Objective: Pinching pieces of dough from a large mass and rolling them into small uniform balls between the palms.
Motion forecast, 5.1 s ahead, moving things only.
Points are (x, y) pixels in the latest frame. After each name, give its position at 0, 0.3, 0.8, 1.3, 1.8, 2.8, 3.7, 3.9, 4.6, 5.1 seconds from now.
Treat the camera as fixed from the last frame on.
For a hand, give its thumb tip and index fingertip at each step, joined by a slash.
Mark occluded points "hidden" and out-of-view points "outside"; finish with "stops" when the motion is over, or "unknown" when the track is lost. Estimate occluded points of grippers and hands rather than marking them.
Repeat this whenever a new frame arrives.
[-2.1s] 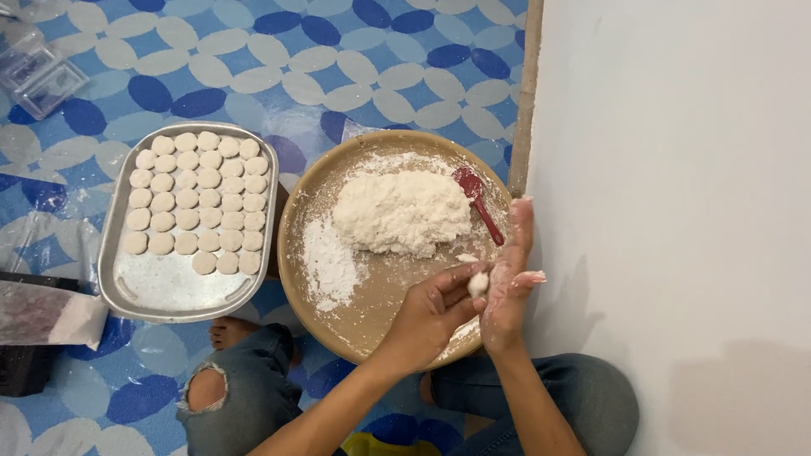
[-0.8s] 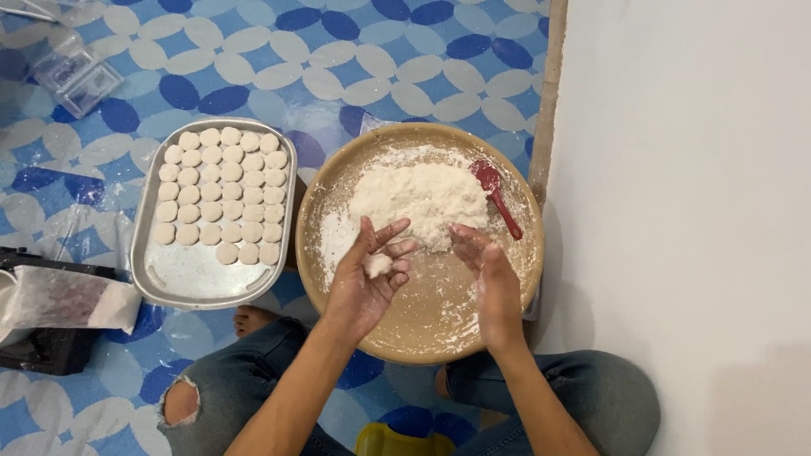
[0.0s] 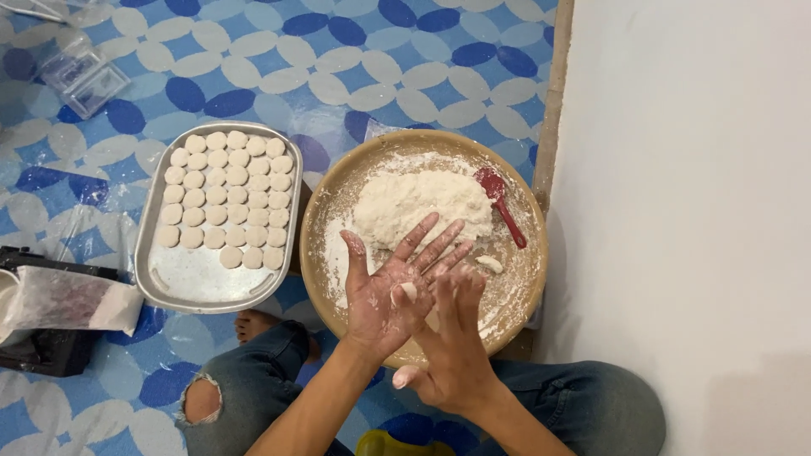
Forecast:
small dough ball: (407, 291) (404, 288) (411, 301) (395, 314) (409, 323) (446, 265) hidden hidden hidden (388, 263)
left hand: (348, 234)/(438, 216) (354, 229)/(428, 215) (356, 235)/(437, 222) (343, 236)/(423, 211) (386, 236)/(459, 247) (355, 235)/(439, 231) (321, 218)/(336, 216) (324, 228)/(322, 224) (353, 243)/(354, 234) (376, 258)/(392, 246)
right hand: (401, 385)/(400, 292) (434, 360)/(448, 273) (401, 386)/(387, 291) (388, 402)/(384, 310) (449, 329)/(452, 255) (451, 313)/(452, 229) (456, 277)/(459, 232) (446, 282)/(449, 240) (438, 291)/(442, 260) (388, 311)/(399, 257)

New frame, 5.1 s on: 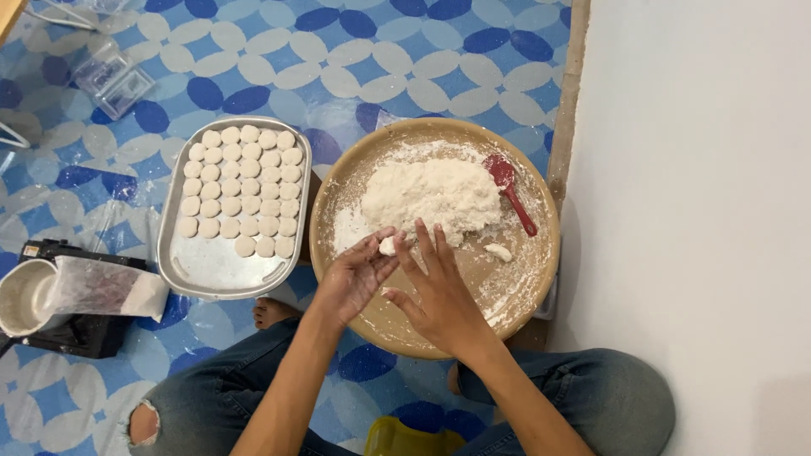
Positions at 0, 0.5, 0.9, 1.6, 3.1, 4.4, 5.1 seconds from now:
small dough ball: (388, 246) (392, 260) (391, 263) (381, 294) (392, 313) hidden hidden
left hand: (375, 241)/(392, 229) (373, 245)/(401, 242) (360, 233)/(403, 232) (341, 235)/(411, 228) (358, 250)/(440, 245) (369, 267)/(452, 254) (366, 257)/(416, 242)
right hand: (384, 291)/(395, 238) (382, 292)/(387, 238) (403, 282)/(403, 232) (406, 308)/(402, 243) (463, 360)/(408, 272) (402, 288)/(434, 208) (352, 352)/(361, 267)

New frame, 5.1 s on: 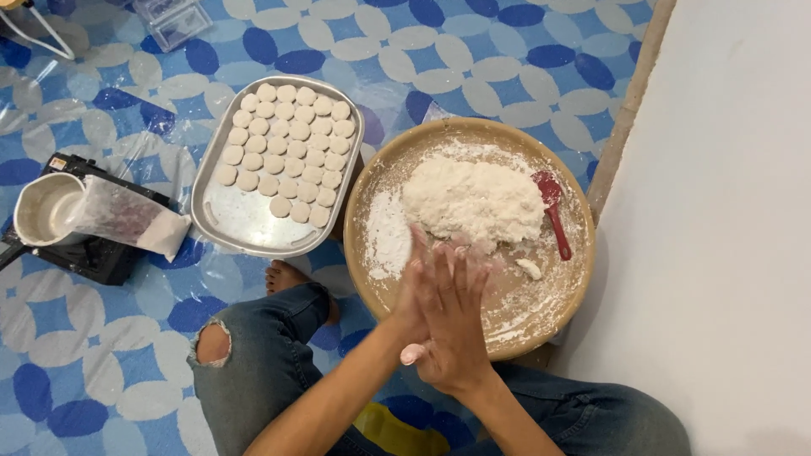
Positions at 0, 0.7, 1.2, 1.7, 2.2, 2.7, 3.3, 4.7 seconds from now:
small dough ball: hidden hidden (493, 281) (466, 252) (479, 266) (501, 271) (508, 274) hidden
left hand: (419, 245)/(468, 241) (457, 262)/(510, 269) (495, 282)/(505, 263) (464, 249)/(477, 233) (474, 259)/(471, 225) (498, 256)/(497, 233) (515, 292)/(501, 237) (435, 212)/(439, 208)
right hand: (407, 337)/(428, 255) (492, 271)/(521, 207) (556, 268)/(566, 197) (462, 294)/(484, 234) (475, 282)/(504, 239) (486, 286)/(501, 243) (501, 285)/(519, 236) (589, 254)/(562, 221)

